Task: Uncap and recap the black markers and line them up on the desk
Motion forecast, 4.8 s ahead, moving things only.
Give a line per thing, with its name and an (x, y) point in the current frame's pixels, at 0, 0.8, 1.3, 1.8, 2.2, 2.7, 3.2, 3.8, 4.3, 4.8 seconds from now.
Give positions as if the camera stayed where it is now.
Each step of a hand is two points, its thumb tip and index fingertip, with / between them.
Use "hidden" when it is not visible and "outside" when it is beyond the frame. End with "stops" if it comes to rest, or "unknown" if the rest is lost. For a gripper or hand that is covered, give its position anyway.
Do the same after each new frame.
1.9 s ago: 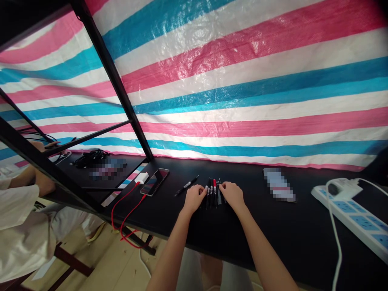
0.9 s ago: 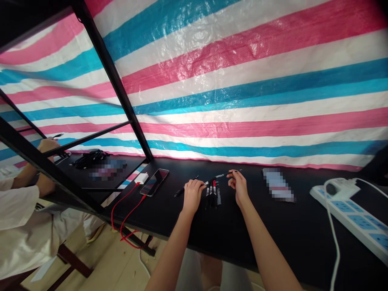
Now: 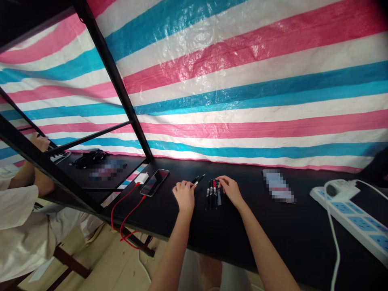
black pen: (195, 185) (192, 184) (181, 189) (185, 187) stops
black pen: (208, 196) (208, 196) (208, 196) (208, 196) (209, 190) (206, 189) (204, 184) (205, 184) (207, 185) (208, 186)
thin pen refill: hidden (220, 194) (220, 193) (221, 189) (222, 188) (223, 186) (228, 174) (228, 174) (225, 177) (217, 177)
left hand: (194, 185)/(193, 186) (191, 187)/(190, 186) (196, 188)/(197, 187) (210, 194)/(206, 195) (207, 195)/(204, 195) (204, 191)/(203, 191) (203, 186)/(204, 185) (203, 187)/(205, 185) (204, 187)/(206, 187) (207, 188)/(208, 186)
right hand: (221, 180)/(216, 180) (219, 187)/(220, 187) (222, 188)/(222, 188) (224, 189)/(224, 189) (225, 189)/(225, 189) (223, 181)/(222, 186) (232, 174)/(228, 173) (233, 173)/(229, 174) (227, 176)/(224, 176) (217, 179)/(212, 177)

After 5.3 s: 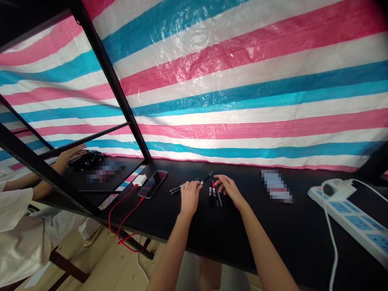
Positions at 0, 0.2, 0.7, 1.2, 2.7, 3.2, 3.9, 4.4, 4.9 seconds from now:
black pen: (201, 184) (201, 185) (201, 188) (199, 185) (192, 185) (194, 184) (183, 188) stops
black pen: (210, 195) (210, 195) (210, 195) (210, 195) (210, 195) (210, 195) (211, 191) (210, 190) (205, 188)
thin pen refill: (219, 198) (219, 198) (219, 198) (219, 198) (219, 198) (219, 198) (219, 189) (220, 186) (223, 185)
left hand: (200, 186)/(201, 185) (199, 187)/(201, 186) (201, 189)/(203, 186) (200, 187)/(201, 181) (192, 190)/(193, 188) (192, 189)/(193, 188) (209, 194)/(208, 189) (211, 195)/(211, 190) (208, 195)/(206, 195)
right hand: (220, 177)/(214, 177) (223, 176)/(217, 176) (220, 179)/(216, 179) (218, 180)/(215, 182) (219, 185)/(218, 188) (217, 190)/(218, 189) (220, 189)/(220, 186) (225, 188)/(225, 188) (224, 188)/(226, 188)

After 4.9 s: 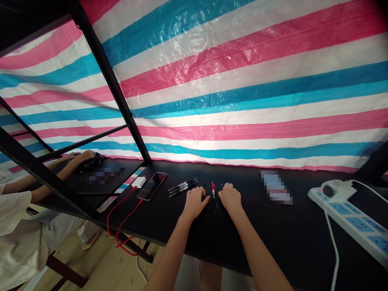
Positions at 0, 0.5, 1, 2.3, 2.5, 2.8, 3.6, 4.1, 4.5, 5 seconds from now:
black pen: (204, 190) (200, 186) (203, 189) (204, 189) (204, 188) (200, 185) (195, 184) (192, 189) stops
thin pen refill: (222, 187) (222, 184) (220, 178) (218, 181) hidden hidden hidden hidden hidden hidden
left hand: (208, 196)/(205, 197) (198, 192)/(201, 185) (203, 189)/(204, 190) (203, 189)/(205, 190) (203, 189)/(205, 191) (198, 188)/(200, 188) (195, 186)/(197, 185) (192, 190)/(192, 190) (188, 191)/(188, 187) (192, 191)/(193, 188)
right hand: (223, 190)/(225, 189) (224, 188)/(225, 189) (224, 176)/(219, 177) (217, 180)/(214, 180) (224, 175)/(222, 173) (225, 175)/(222, 175) (221, 178)/(219, 176) (219, 180)/(216, 179) (219, 183)/(216, 182) (217, 190)/(218, 190)

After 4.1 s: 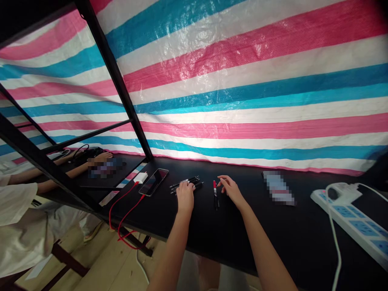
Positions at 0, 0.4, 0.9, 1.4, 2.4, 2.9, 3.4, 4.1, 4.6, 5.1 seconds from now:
black pen: (195, 187) (191, 186) (193, 185) (180, 191) stops
pen with red grip: (215, 192) (215, 192) (215, 192) (211, 192) (204, 193) (205, 188) (204, 188) (204, 188) (203, 185) (193, 187)
thin pen refill: (218, 200) (218, 200) (218, 200) (217, 188) (222, 184) (226, 178) (226, 177) (224, 179) hidden hidden
left hand: (194, 188)/(194, 187) (189, 188)/(189, 184) (194, 188)/(194, 185) (213, 196)/(213, 192) (204, 196)/(206, 187) (204, 189)/(206, 181) (203, 188)/(207, 185) (203, 187)/(207, 185) (203, 187)/(205, 184) (194, 187)/(193, 186)
right hand: (221, 179)/(218, 178) (221, 181)/(217, 181) (219, 188)/(219, 189) (221, 190)/(223, 190) (224, 187)/(225, 189) (232, 176)/(229, 176) (232, 175)/(229, 176) (227, 175)/(224, 177) (227, 174)/(220, 175) (224, 175)/(218, 176)

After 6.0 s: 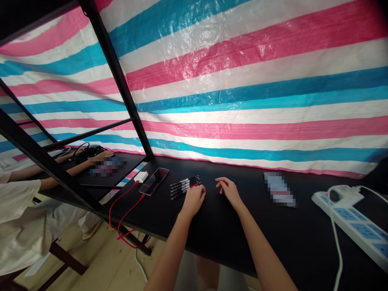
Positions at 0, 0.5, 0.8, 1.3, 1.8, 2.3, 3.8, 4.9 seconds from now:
black pen: (181, 191) (181, 191) (181, 191) (181, 191) (181, 191) (181, 191) (181, 191) (192, 184)
pen with red grip: (189, 189) (189, 189) (189, 189) (191, 188) (203, 188) (203, 187) (210, 193) (211, 195)
thin pen refill: hidden hidden hidden hidden hidden (221, 179) (217, 199) (214, 202)
left hand: (204, 192)/(205, 192) (206, 195)/(207, 194) (203, 193)/(205, 188) (191, 188)/(189, 187) (205, 189)/(204, 188) (205, 187)/(205, 185) (211, 195)/(206, 198) (190, 188)/(190, 186)
right hand: (220, 181)/(216, 181) (215, 190)/(213, 193) (216, 190)/(213, 194) (216, 189)/(213, 193) (212, 181)/(208, 187) (229, 174)/(225, 176) (214, 188)/(211, 178) (214, 187)/(210, 185)

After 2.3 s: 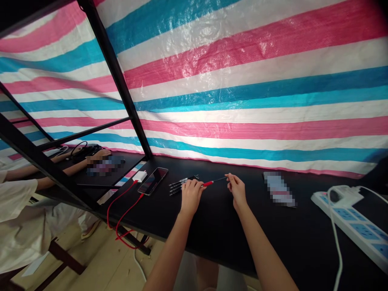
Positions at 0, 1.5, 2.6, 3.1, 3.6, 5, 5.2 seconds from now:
black pen: (177, 192) (177, 192) (192, 184) (206, 187) (203, 187) (206, 192) (207, 193)
pen with red grip: (202, 187) (209, 193) stops
thin pen refill: hidden hidden hidden hidden (221, 180) (216, 197) (216, 199)
thin pen refill: (221, 179) (217, 199) (214, 202) stops
left hand: (204, 187)/(204, 185) (211, 195)/(206, 198) (189, 188)/(189, 186) (207, 189)/(208, 184) (203, 188)/(204, 186) (207, 192)/(204, 196) (208, 193)/(206, 197)
right hand: (229, 174)/(225, 176) (213, 188)/(211, 178) (214, 187)/(210, 185) (214, 182)/(209, 181) (232, 173)/(228, 176) (214, 188)/(213, 183) (214, 189)/(212, 185)

